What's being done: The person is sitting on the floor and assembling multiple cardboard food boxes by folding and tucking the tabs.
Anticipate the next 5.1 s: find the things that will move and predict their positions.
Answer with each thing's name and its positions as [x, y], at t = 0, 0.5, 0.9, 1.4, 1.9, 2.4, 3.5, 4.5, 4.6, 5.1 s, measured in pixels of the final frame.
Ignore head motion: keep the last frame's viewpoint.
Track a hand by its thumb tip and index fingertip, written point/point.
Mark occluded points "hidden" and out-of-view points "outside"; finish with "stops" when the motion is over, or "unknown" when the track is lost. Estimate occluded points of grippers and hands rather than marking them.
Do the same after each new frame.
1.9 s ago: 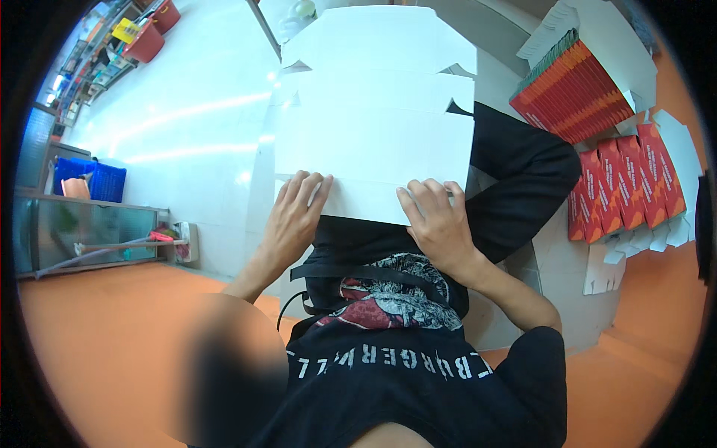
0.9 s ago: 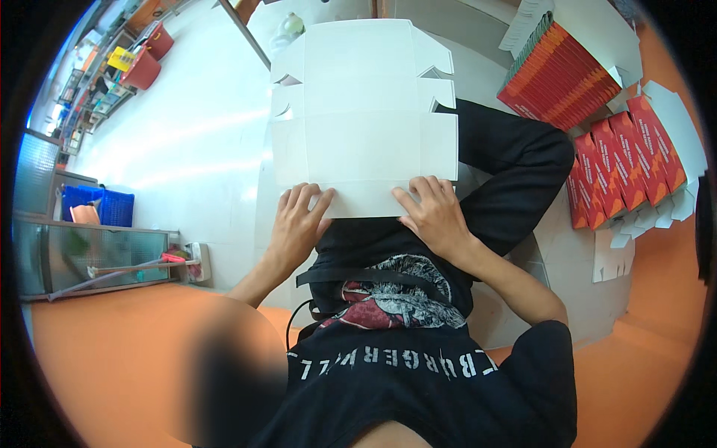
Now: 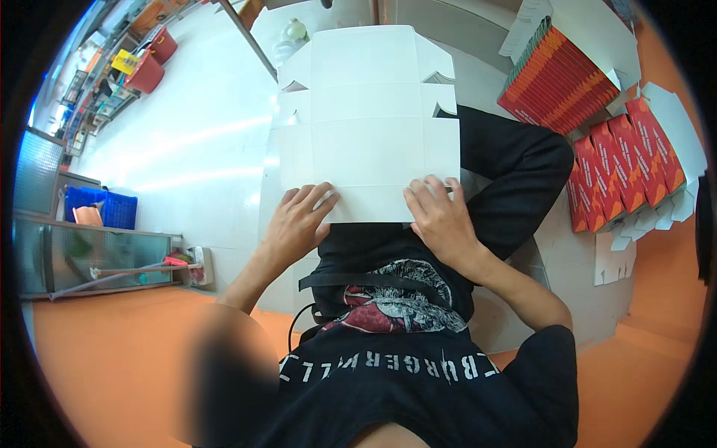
left hand: [324, 223]/[335, 196] [322, 220]/[334, 193] [320, 217]/[332, 190] [323, 217]/[332, 193] [323, 213]/[332, 187] [318, 218]/[313, 182] [305, 218]/[316, 187] [309, 225]/[317, 196] [308, 226]/[316, 196] [338, 218]/[344, 192]
right hand: [420, 210]/[410, 192] [407, 217]/[404, 201] [400, 213]/[389, 192] [386, 212]/[382, 189] [389, 208]/[378, 182] [402, 224]/[390, 192] [435, 218]/[438, 191] [393, 212]/[378, 190] stops

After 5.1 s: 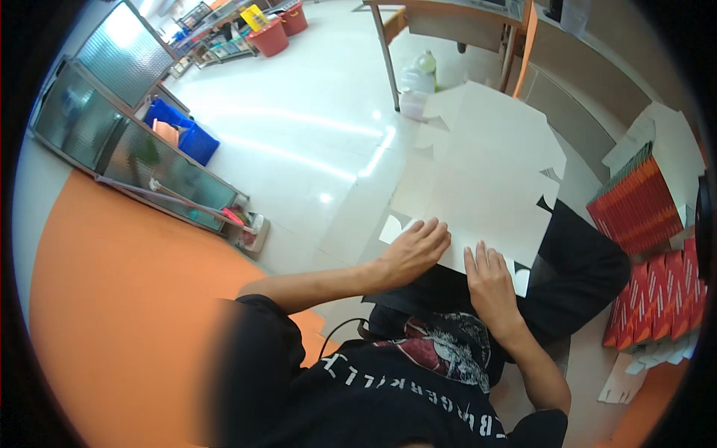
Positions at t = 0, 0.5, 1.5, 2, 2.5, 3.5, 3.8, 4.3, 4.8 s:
stack of flat box blanks, white inside and red-green outside: [479, 179] [485, 176] [487, 170] [489, 167] [496, 167] [495, 171] [496, 171] [492, 176] [492, 180]
left hand: [425, 255]/[441, 235] [427, 225]/[436, 227] [447, 219]/[470, 193] [452, 213]/[468, 189] [465, 219]/[480, 194] [460, 225]/[481, 203] [454, 222]/[481, 204] [447, 234]/[466, 202] [442, 231]/[460, 204]
right hand: [475, 273]/[471, 248] [489, 254]/[482, 243] [485, 234]/[480, 214] [487, 228]/[487, 205] [507, 250]/[508, 250] [495, 217]/[492, 216] [481, 214]/[468, 237] [462, 226]/[458, 221] [509, 225]/[496, 235]

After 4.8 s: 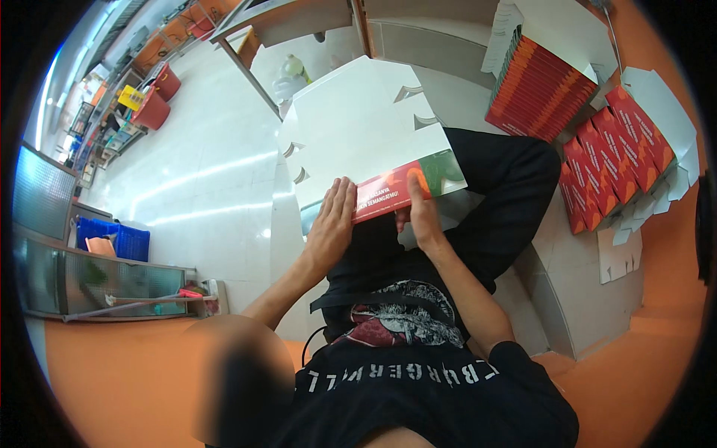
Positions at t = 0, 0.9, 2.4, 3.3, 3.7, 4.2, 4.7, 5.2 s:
stack of flat box blanks, white inside and red-green outside: [367, 146] [354, 161] [395, 208] [398, 201] [402, 198] [385, 193] [373, 198] [378, 190]
left hand: [347, 215]/[350, 183] [366, 239]/[370, 218] [393, 203]/[398, 188] [318, 163]/[295, 144] [315, 160]/[300, 151] [305, 146]/[304, 140] [307, 131]/[297, 112] [333, 137]/[325, 120]
right hand: [404, 177]/[397, 193] [400, 222]/[392, 215] [454, 222]/[420, 210] [467, 225]/[454, 222] [471, 220]/[459, 211] [440, 231]/[423, 214] [404, 242]/[405, 225] [402, 241]/[404, 222]

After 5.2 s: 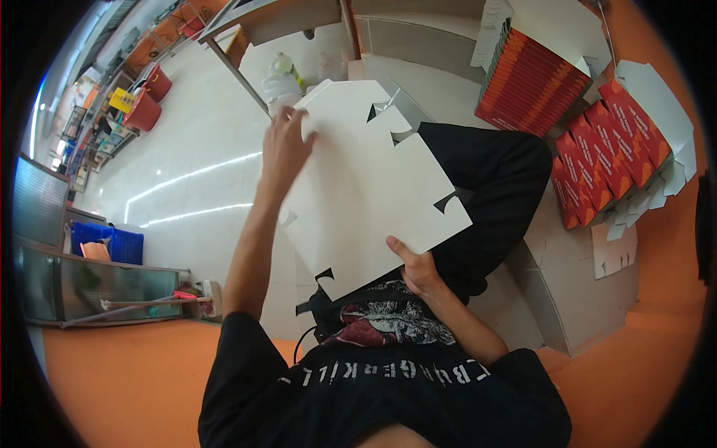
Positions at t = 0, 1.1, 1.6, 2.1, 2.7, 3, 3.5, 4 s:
stack of flat box blanks, white inside and red-green outside: [364, 188] [361, 169] [362, 181] [350, 174] [331, 138] [332, 140] [331, 145] [331, 159]
left hand: [317, 135]/[309, 119] [350, 165]/[349, 164] [348, 175]/[345, 170] [351, 175]/[347, 175] [328, 147]/[336, 154] [322, 131]/[335, 140] [308, 104]/[328, 115] [312, 122]/[302, 100]
right hand: [389, 240]/[392, 221] [361, 184]/[359, 181] [380, 201]/[366, 197] [360, 189]/[361, 172] [345, 161]/[361, 152] [343, 154]/[355, 145] [339, 161]/[351, 151] [345, 166]/[351, 156]

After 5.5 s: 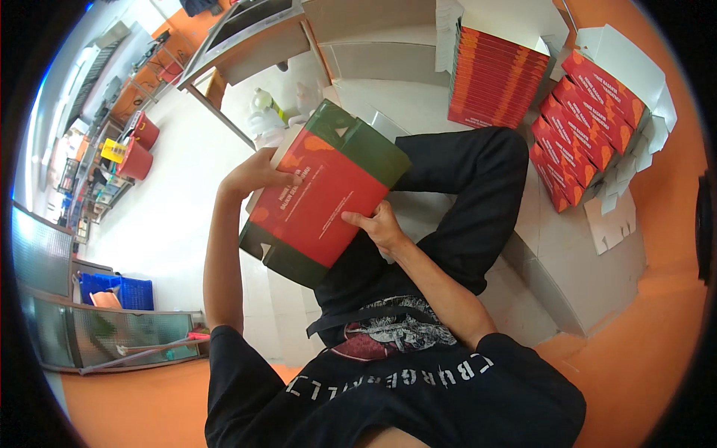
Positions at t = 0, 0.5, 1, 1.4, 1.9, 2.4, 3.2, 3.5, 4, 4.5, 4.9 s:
stack of flat box blanks, white inside and red-green outside: [323, 195] [327, 202] [332, 200] [331, 207] [338, 207] [351, 207] [357, 172] [357, 174] [344, 162] [343, 165] [351, 189]
left hand: [298, 179]/[295, 159] [301, 182]/[306, 174] [295, 188]/[300, 170] [286, 208]/[290, 187] [293, 208]/[296, 198] [317, 202]/[321, 189] [335, 151]/[335, 147] [330, 154]/[332, 147] [306, 143]/[311, 138] [313, 148]/[315, 144] [314, 165]/[320, 159]
right hand: [343, 215]/[341, 199] [331, 235]/[334, 228] [331, 247]/[330, 215] [391, 194]/[400, 168] [405, 190]/[417, 175] [386, 188]/[390, 175] [365, 209]/[366, 192] [366, 206]/[366, 195] [357, 229]/[354, 220] [358, 232]/[351, 224] [380, 208]/[373, 211]

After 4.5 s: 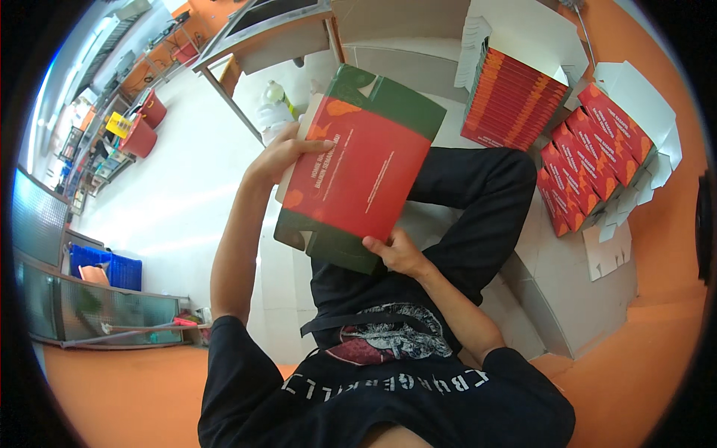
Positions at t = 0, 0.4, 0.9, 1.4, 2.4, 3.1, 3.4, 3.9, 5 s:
stack of flat box blanks, white inside and red-green outside: [358, 168] [364, 192] [360, 201] [348, 196] [338, 204] [333, 227] [339, 231] [340, 238] [343, 213]
left hand: [331, 146]/[332, 143] [330, 164]/[335, 158] [336, 176]/[337, 170] [335, 178]/[334, 170] [304, 137]/[293, 134] [313, 154]/[314, 137] [321, 160]/[321, 139] [274, 241]/[261, 236] [287, 209]/[277, 199]
right hand: [365, 235]/[358, 227] [391, 214]/[383, 217] [361, 251]/[361, 248] [361, 245]/[359, 243] [454, 213]/[418, 210] [421, 260]/[424, 245] [399, 200]/[403, 178] [398, 207]/[403, 193] [397, 188]/[411, 178]

